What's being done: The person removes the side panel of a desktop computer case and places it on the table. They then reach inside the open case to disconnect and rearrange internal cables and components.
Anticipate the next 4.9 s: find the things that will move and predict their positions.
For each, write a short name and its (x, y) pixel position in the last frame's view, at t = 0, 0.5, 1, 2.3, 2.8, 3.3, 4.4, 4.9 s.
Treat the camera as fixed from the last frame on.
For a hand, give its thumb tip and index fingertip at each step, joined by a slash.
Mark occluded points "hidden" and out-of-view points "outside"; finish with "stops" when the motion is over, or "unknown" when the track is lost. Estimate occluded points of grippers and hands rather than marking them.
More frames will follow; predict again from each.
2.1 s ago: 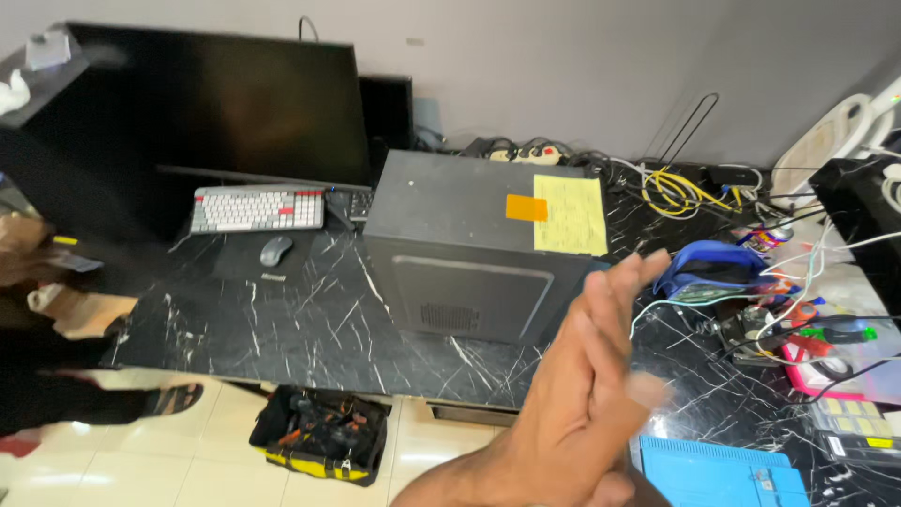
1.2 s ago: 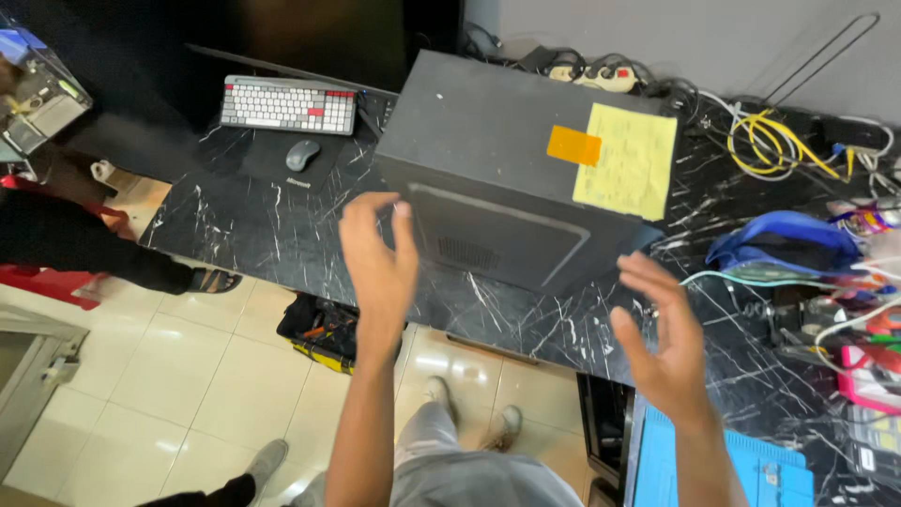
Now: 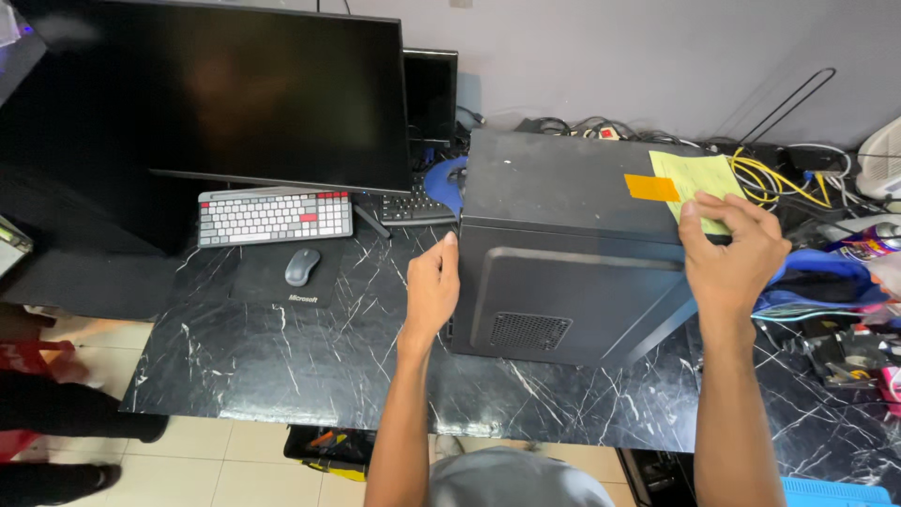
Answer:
black desktop computer case: (584, 251) (587, 246) (587, 239) (593, 269) stops
left hand: (450, 237)/(437, 272) (447, 236)/(447, 264) (452, 223)/(440, 265) (444, 298)/(433, 335) (442, 309)/(436, 341) (441, 306)/(434, 342) (381, 331)/(359, 341) (446, 338)/(454, 351)
right hand: (692, 206)/(694, 212) (687, 199)/(688, 204) (684, 192)/(688, 204) (668, 272)/(653, 283) (563, 286)/(562, 275) (481, 286)/(466, 268) (480, 288)/(470, 276) (482, 288)/(470, 274)

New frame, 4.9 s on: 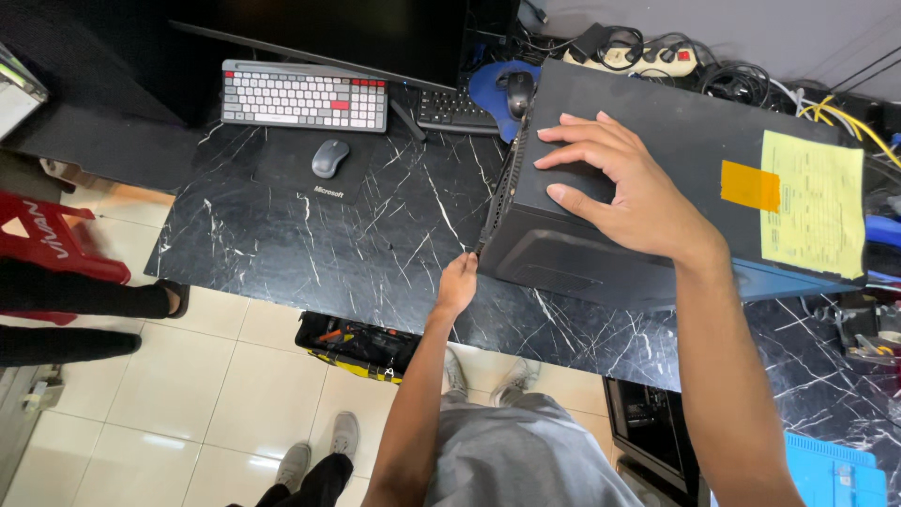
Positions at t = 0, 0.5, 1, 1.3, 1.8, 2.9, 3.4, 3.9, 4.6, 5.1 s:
left hand: (472, 255)/(477, 270) (471, 262)/(473, 278) (470, 257)/(472, 274) (466, 266)/(472, 271) (470, 261)/(472, 277) (469, 248)/(462, 278) (468, 253)/(471, 280) (385, 252)/(382, 245) (403, 269)/(407, 258) (641, 392)/(642, 383)
right hand: (551, 189)/(538, 172) (551, 189)/(537, 173) (550, 190)/(537, 172) (550, 191)/(536, 171) (552, 191)/(538, 170) (553, 186)/(535, 171) (554, 187)/(535, 174) (554, 185)/(537, 172) (555, 185)/(539, 176) (713, 379)/(726, 373)

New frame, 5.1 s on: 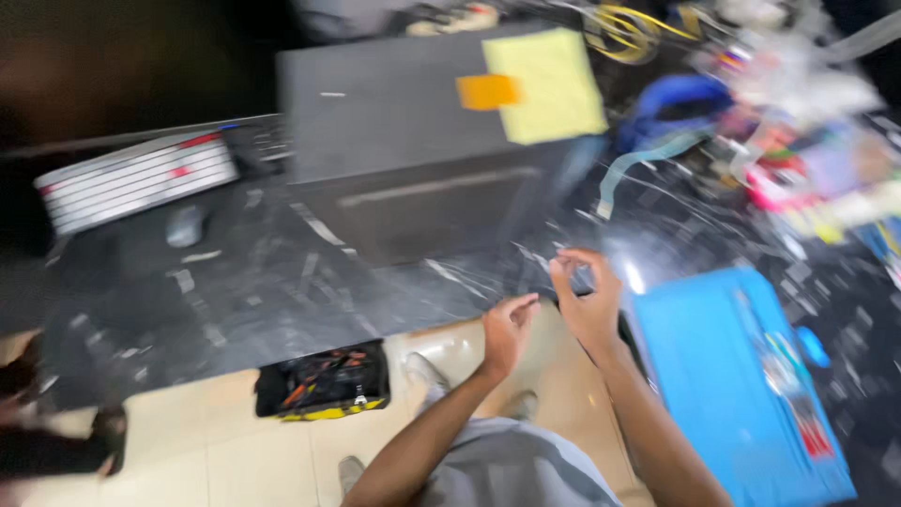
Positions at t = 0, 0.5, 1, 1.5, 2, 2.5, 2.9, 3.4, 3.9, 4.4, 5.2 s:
small black thumbscrew: hidden (695, 398) (694, 368) stops
small black thumbscrew: hidden (691, 398) (691, 369) (685, 376) stops
left hand: (540, 306)/(540, 298) (706, 400)/(709, 394) (692, 368)/(696, 365) (653, 378)/(664, 354) (559, 292)/(564, 292) (397, 224)/(314, 226) (382, 213)/(315, 202) (393, 218)/(321, 207) (389, 218)/(322, 208) (392, 215)/(324, 209) (394, 212)/(314, 201)
right hand: (556, 263)/(563, 254) (704, 418)/(713, 401) (714, 431)/(720, 414) (698, 381)/(702, 367) (631, 314)/(629, 298) (525, 203)/(583, 136) (491, 187)/(541, 125) (517, 183)/(556, 125) (528, 183)/(560, 120) stops

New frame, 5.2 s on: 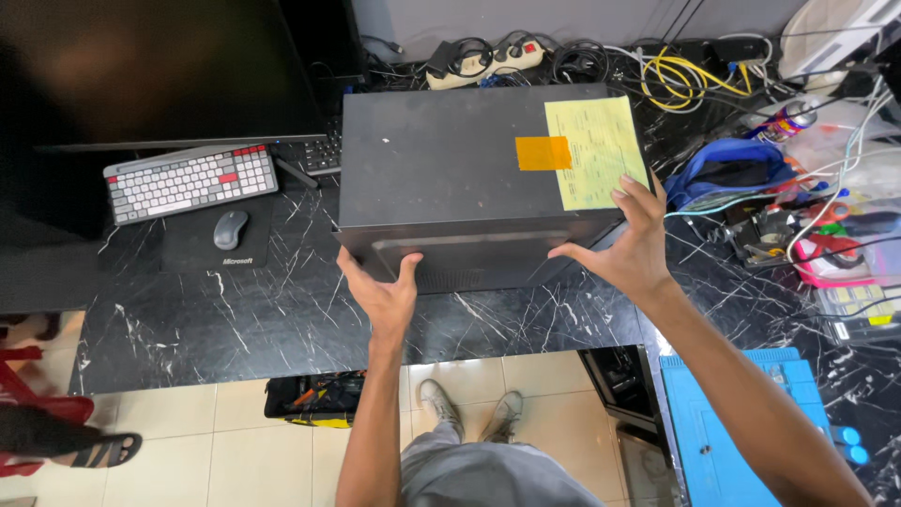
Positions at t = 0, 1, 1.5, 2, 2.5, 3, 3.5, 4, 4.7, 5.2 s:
gray vented side panel: (476, 255) (448, 307) (229, 411) (184, 320) (214, 292) (140, 287) (146, 314) (160, 339) (141, 317) (140, 315)
gray wireless mouse: (229, 228) (229, 228) (229, 228) (229, 228) hidden hidden hidden (229, 228) (245, 220) (249, 217)
left hand: (426, 255)/(352, 235) (393, 324)/(326, 314) (178, 449)/(90, 448) (4, 446)/(58, 424) (49, 399)/(94, 388) (40, 367)/(127, 350) (91, 398)/(144, 394) (135, 405)/(167, 405) (122, 369)/(139, 394) (167, 359)/(125, 396)
right hand: (555, 245)/(610, 195) (533, 303)/(577, 308) (371, 404)/(365, 337) (318, 320)/(320, 292) (334, 331)/(335, 308) (238, 326)/(246, 304) (266, 277)/(272, 281) (235, 250)/(231, 205) (239, 246)/(246, 196) (285, 282)/(285, 237)

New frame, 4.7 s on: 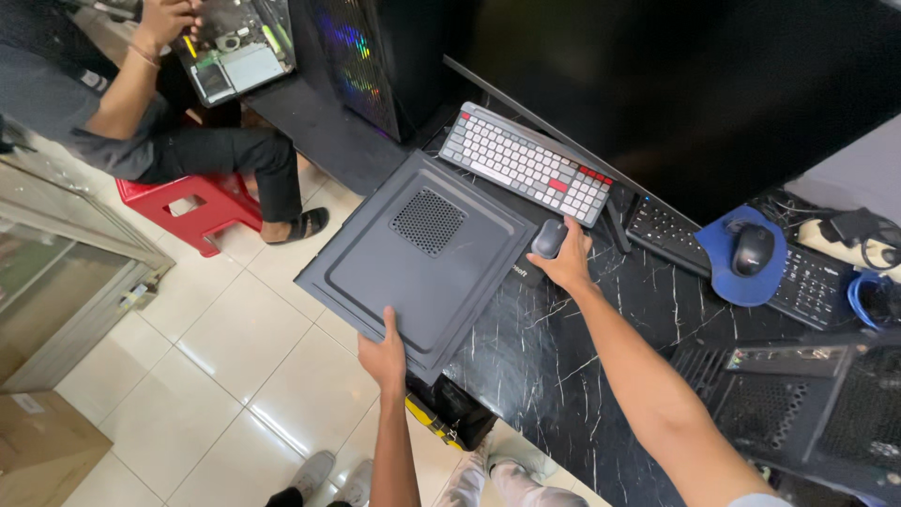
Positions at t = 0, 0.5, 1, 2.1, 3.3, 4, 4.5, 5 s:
black desktop computer case: (802, 415) (802, 415) (802, 415) outside (900, 428) outside (872, 426) (796, 465)
left hand: (390, 305)/(372, 324) (423, 323)/(370, 325) (692, 382)/(690, 362) outside (711, 435)/(719, 373) (743, 379)/(725, 359) (728, 446)/(708, 425) (690, 480)/(666, 460)
right hand: (528, 258)/(567, 217) (541, 319)/(573, 282) (724, 471)/(738, 420) outside outside outside outside outside

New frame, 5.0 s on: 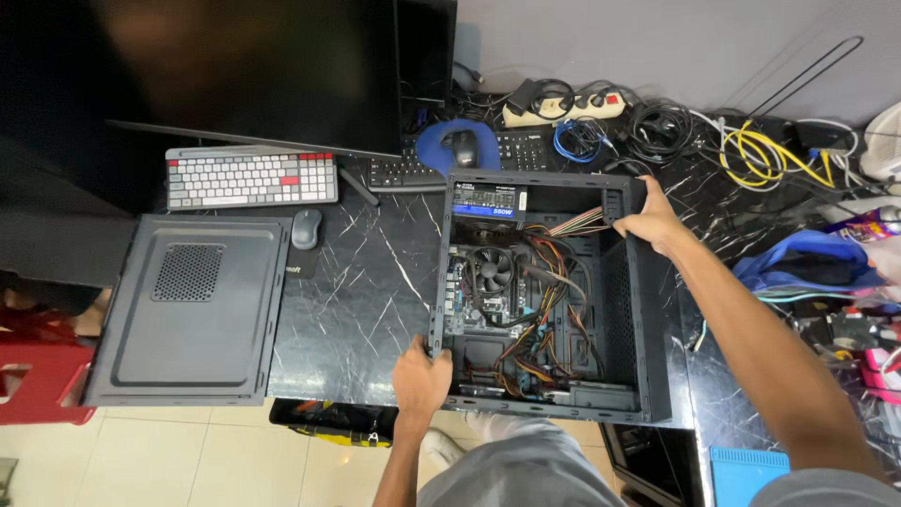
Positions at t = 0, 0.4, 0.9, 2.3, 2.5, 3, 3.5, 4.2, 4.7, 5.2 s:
left hand: (446, 357)/(438, 352) (455, 341)/(430, 347) (428, 352)/(424, 322) (427, 389)/(425, 293) (436, 316)/(434, 297) (434, 303)/(437, 296) (434, 319)/(434, 296) (420, 402)/(430, 296) (422, 402)/(420, 293) (422, 402)/(423, 291)
right hand: (618, 235)/(631, 183) (607, 244)/(630, 185) (416, 328)/(438, 322) (422, 347)/(448, 311) (428, 344)/(444, 314) (431, 338)/(442, 307) (422, 341)/(434, 310) (416, 356)/(435, 316) (414, 358)/(430, 322) (412, 380)/(431, 341)

